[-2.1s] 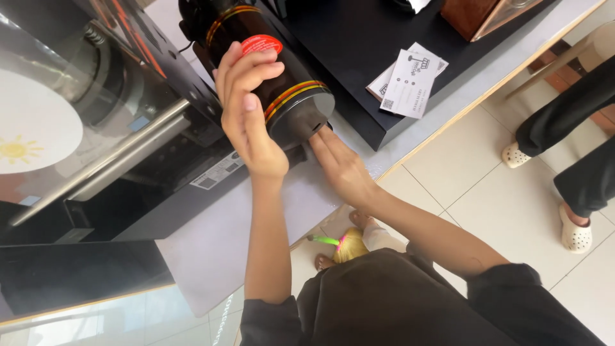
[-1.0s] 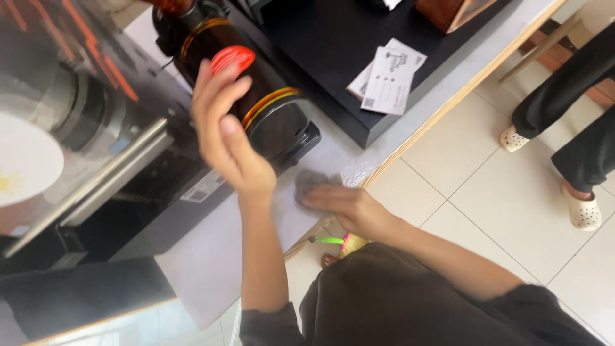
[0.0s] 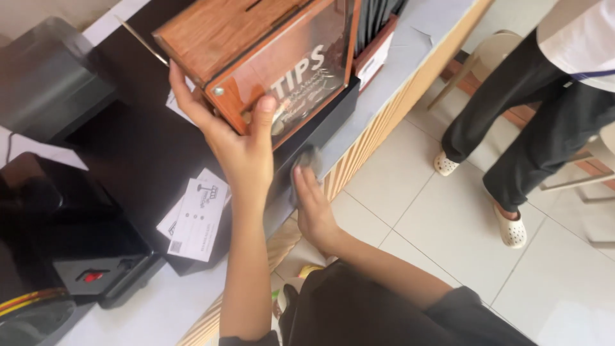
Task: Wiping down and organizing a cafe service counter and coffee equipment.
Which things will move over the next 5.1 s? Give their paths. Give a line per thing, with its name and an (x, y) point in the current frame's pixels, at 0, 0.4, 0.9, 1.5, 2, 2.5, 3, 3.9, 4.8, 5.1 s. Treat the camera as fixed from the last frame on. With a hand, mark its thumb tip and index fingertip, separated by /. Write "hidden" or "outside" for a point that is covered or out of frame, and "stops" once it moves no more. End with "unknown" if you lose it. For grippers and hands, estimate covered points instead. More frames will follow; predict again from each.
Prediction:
gray cleaning cloth: (307, 165) (358, 125) (367, 105) (389, 153) (369, 177) (394, 148) (386, 25) (432, 40) stops
left hand: (269, 94)/(177, 71) (330, 80)/(242, 54) (323, 71)/(239, 52) (334, 99)/(260, 93) (338, 233)/(343, 231) (344, 234)/(346, 229) (393, 223)/(393, 216) outside unknown
right hand: (315, 187)/(307, 160) (349, 147)/(375, 106) (366, 118)/(392, 78) (406, 160)/(397, 140) (420, 174)/(409, 150) (465, 140)/(453, 126) outside outside unknown

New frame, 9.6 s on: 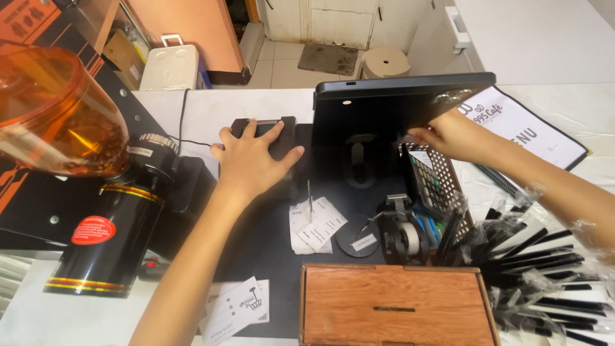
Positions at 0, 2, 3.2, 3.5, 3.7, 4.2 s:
gray cleaning cloth: hidden (586, 250) outside outside (588, 295) outside
black tablet with stand: (396, 108) (403, 181) stops
right hand: (409, 135)/(408, 134) (590, 249)/(588, 231) outside outside (606, 311)/(582, 291) outside

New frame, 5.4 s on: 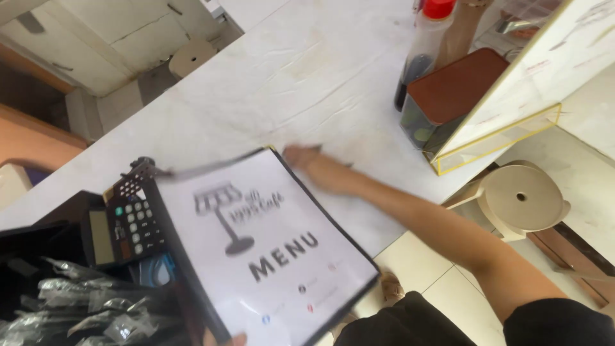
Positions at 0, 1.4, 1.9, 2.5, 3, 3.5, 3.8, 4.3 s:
gray cleaning cloth: (302, 155) (432, 205) (507, 204) (450, 173) (480, 151) (500, 132) (443, 160) (480, 137)
black-edged menu booklet: (264, 245) (325, 238) stops
gold-framed menu stand: (529, 77) (529, 77) (505, 100) (376, 109) (358, 116) (325, 121) (320, 119) (320, 126)
left hand: (233, 324)/(215, 284) (465, 172)/(440, 137) (458, 146)/(448, 140) (363, 201)/(342, 188) (341, 202)/(322, 191) (345, 203)/(322, 199) (352, 197)/(330, 194) (359, 192)/(337, 193)
right hand: (302, 152)/(291, 144) (422, 230)/(406, 216) (511, 203)/(501, 189) (455, 183)/(435, 175) (488, 162)/(471, 157) (489, 164)/(480, 142) (451, 180)/(431, 165) (499, 150)/(475, 139)

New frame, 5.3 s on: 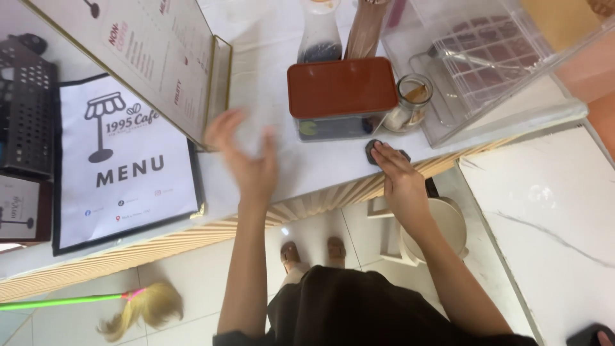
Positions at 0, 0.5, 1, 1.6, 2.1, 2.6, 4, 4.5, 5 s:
gray cleaning cloth: (381, 152) (335, 169) (293, 189) (311, 124) (314, 169) (344, 139) (307, 69) (335, 113) (360, 75)
clear container with brown lid: (341, 93) (258, 104) (171, 147) (203, 147) (215, 141) (223, 145) stops
red-capped bottle of dark syrup: (320, 35) (320, 35) (320, 35) (320, 35) (320, 35) (320, 35) (242, 20) (245, 40) (245, 40)
red-capped bottle of brown sauce: (365, 29) (365, 29) (365, 29) (365, 29) (365, 29) (365, 29) (365, 29) (365, 29) outside
left hand: (264, 130)/(231, 113) (271, 157)/(207, 121) (201, 191)/(116, 175) (213, 190)/(147, 161) (241, 169)/(184, 176) (274, 154)/(264, 146) (252, 27)/(210, 13) (272, 35)/(257, 34) (326, 16)/outside
right hand: (391, 169)/(375, 150) (345, 184)/(327, 171) (298, 191)/(284, 177) (318, 141)/(307, 129) (335, 171)/(318, 154) (351, 158)/(334, 139) (313, 92)/(308, 67) (342, 138)/(328, 111) (349, 98)/(358, 73)

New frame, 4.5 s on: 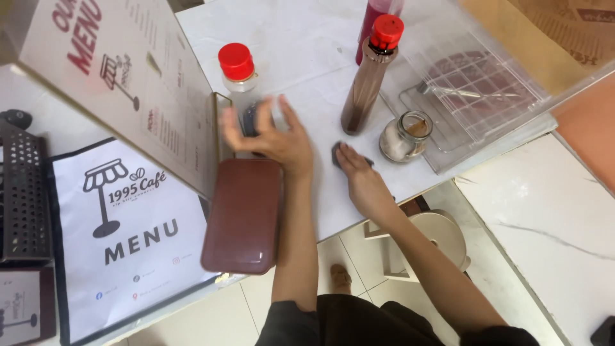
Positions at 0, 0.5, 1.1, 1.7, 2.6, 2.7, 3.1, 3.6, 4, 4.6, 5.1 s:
gray cleaning cloth: (344, 155) (358, 112) (347, 114) (346, 110) (375, 132) (363, 158) (407, 177) (386, 164) (370, 77) (451, 178) (407, 150)
red-capped bottle of brown sauce: (369, 79) (313, 57) (301, 50) (296, 53) (302, 60) (301, 59) (310, 64) stops
small glass jar: (406, 136) (406, 136) (406, 136) (406, 136) (406, 136) (406, 136) (406, 136) (381, 101) (372, 91) (357, 88) (360, 93)
left hand: (283, 97)/(271, 100) (333, 73)/(292, 55) (324, 71)/(282, 49) (320, 72)/(279, 51) (322, 89)/(285, 69) (323, 90)/(280, 72) (387, 99)/(342, 65) (418, 119)/(358, 62) (413, 101)/(349, 50) (394, 99)/(336, 57) (394, 105)/(341, 59)
right hand: (354, 178)/(337, 153) (351, 135)/(356, 111) (320, 111)/(323, 90) (330, 118)/(329, 100) (357, 137)/(368, 116) (354, 164)/(359, 139) (410, 197)/(400, 173) (377, 178)/(368, 164) (355, 92)/(361, 70) (460, 200)/(454, 170) (402, 149)/(403, 147)

